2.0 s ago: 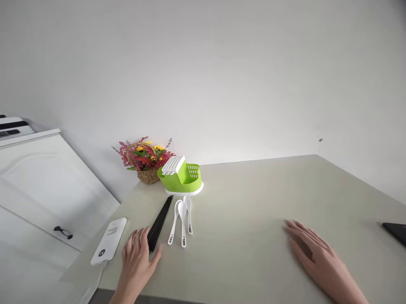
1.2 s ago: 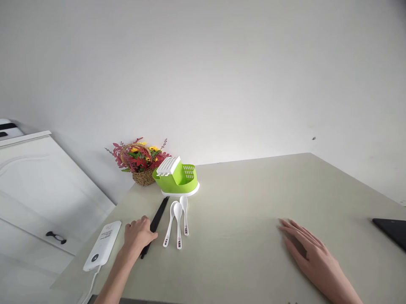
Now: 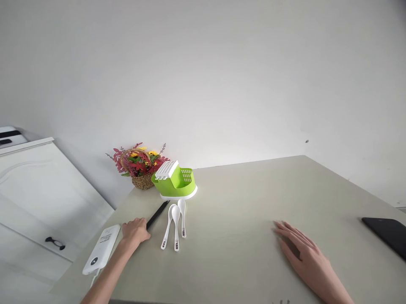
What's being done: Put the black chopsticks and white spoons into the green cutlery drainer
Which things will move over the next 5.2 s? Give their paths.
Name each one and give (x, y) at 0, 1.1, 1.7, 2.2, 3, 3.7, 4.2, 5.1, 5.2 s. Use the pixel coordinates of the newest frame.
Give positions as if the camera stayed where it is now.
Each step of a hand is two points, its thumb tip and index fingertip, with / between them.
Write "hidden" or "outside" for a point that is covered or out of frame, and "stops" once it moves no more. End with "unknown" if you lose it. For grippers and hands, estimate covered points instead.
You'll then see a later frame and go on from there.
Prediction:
pair of black chopsticks: hidden (144, 216) (196, 203) (222, 222) (224, 235) (220, 238) stops
white spoon: (167, 226) (167, 226) (167, 226) (167, 226) (167, 226) (172, 215) (178, 214) (259, 227) (259, 228)
white spoon: (176, 227) (176, 227) (176, 227) (176, 227) (176, 227) (176, 215) (179, 213) (261, 226) (262, 226)
white spoon: (183, 217) (183, 217) (183, 217) (183, 217) (183, 217) (183, 213) (182, 211) (265, 225) (266, 225)

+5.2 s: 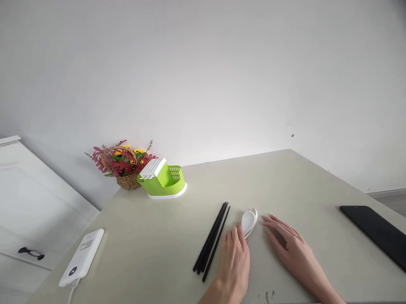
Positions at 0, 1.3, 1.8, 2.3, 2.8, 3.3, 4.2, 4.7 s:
green cutlery drainer: (163, 180) (163, 182) (173, 179) (223, 176) (227, 178) stops
white spoon: (247, 224) (234, 235) stops
white spoon: (249, 223) (240, 246) stops
white spoon: (253, 221) (252, 241) stops
left hand: (237, 245)/(240, 226) (157, 178)/(152, 170) (172, 179)/(169, 169) (233, 181)/(229, 164) (198, 210)/(199, 215) unknown
right hand: (269, 233)/(262, 226) (279, 227)/(287, 214) (276, 226)/(288, 216) (276, 225)/(286, 215) (277, 224)/(281, 218) (276, 228)/(282, 220) stops

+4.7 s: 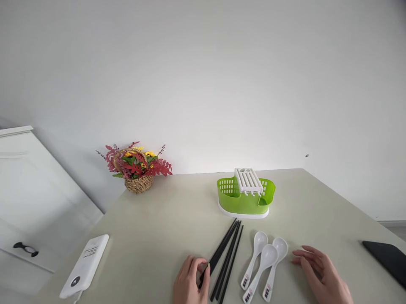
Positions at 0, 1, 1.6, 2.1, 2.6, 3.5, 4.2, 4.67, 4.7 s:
pair of black chopsticks: (219, 251) (218, 241) (207, 222) (197, 226) (202, 229) (235, 162) (233, 177) stops
left hand: (207, 267)/(207, 268) (205, 253)/(208, 253) (207, 240)/(208, 242) (202, 240)/(205, 237) (204, 244)/(208, 240) (204, 244)/(204, 240) (209, 245)/(209, 248) (222, 265)/(218, 258) (222, 266)/(218, 258)
right hand: (300, 258)/(303, 249) (300, 257)/(302, 248) (300, 257)/(301, 248) (276, 242)/(269, 233) (205, 225)/(201, 212) (239, 135)/(243, 145) (230, 156)/(232, 152) (212, 216)/(202, 205) (212, 219)/(203, 208)

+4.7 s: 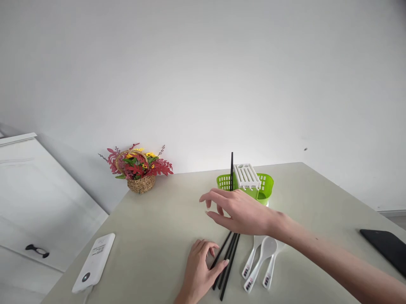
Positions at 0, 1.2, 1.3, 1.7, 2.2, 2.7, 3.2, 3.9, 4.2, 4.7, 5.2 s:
pair of black chopsticks: (221, 251) (214, 222) (212, 221) (216, 228) (217, 228) (219, 230) (221, 230) (222, 231) (222, 200) (228, 173) (230, 174)
left hand: (223, 258)/(218, 251) (210, 239)/(209, 243) (211, 240)/(211, 241) (218, 242)/(217, 244) (220, 248)/(221, 248) (220, 251)/(223, 250) (220, 252)/(218, 251) (219, 255)/(220, 255) (209, 246)/(207, 233) (209, 245)/(210, 240) (210, 244)/(213, 246)
right hand: (210, 213)/(201, 204) (230, 232)/(227, 234) (227, 214)/(224, 208) (209, 211)/(216, 221) (209, 217)/(217, 224) (213, 219)/(221, 229) (219, 218)/(226, 227) (218, 219)/(224, 226) (229, 179)/(235, 184) (228, 152)/(232, 156) (225, 156)/(227, 156)

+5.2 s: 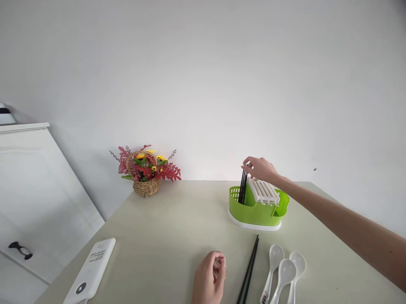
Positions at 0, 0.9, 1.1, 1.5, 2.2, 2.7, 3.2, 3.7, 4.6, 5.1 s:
pair of black chopsticks: (249, 269) (250, 275) (250, 271) (250, 254) (252, 239) (240, 244) (246, 249) (253, 254) (238, 218) (244, 221)
left hand: (225, 259)/(226, 262) (246, 290)/(241, 286) (244, 285)/(241, 280) (236, 274)/(241, 277) (256, 260)/(254, 260) (250, 264)/(249, 261) (252, 269)/(251, 267) (268, 248)/(263, 237) (233, 204)/(223, 200) (234, 207)/(225, 204)
right hand: (243, 166)/(244, 166) (315, 263)/(305, 259) (330, 272)/(319, 269) (334, 274)/(322, 270) (334, 275)/(320, 266) (287, 260)/(275, 251) (255, 256)/(262, 270) (255, 253)/(260, 268) (275, 251)/(292, 273) (287, 252)/(303, 275)

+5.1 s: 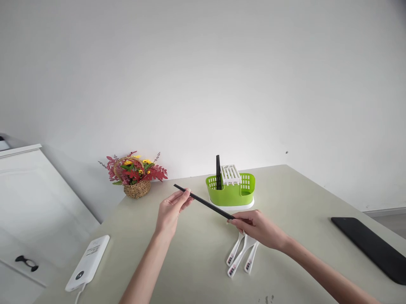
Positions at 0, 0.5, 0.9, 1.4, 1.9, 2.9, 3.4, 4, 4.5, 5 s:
pair of black chopsticks: (205, 203) (197, 180) (209, 169) (217, 169) stops
white spoon: (236, 247) (236, 247) (236, 247) (236, 247) (236, 247) (230, 233) (208, 175) (218, 183) stops
left hand: (191, 191)/(189, 191) (185, 172)/(180, 172) (208, 160)/(203, 161) (219, 164)/(214, 164) (231, 205)/(231, 205) (238, 214)/(238, 215) (201, 168)/(199, 168) (218, 184)/(217, 183) (223, 204)/(223, 200) (256, 232)/(250, 231)
right hand: (232, 219)/(246, 235) (278, 224)/(267, 214) (292, 237)/(284, 233) (290, 234)/(282, 232) (289, 235)/(283, 233) (290, 239)/(285, 238) stops

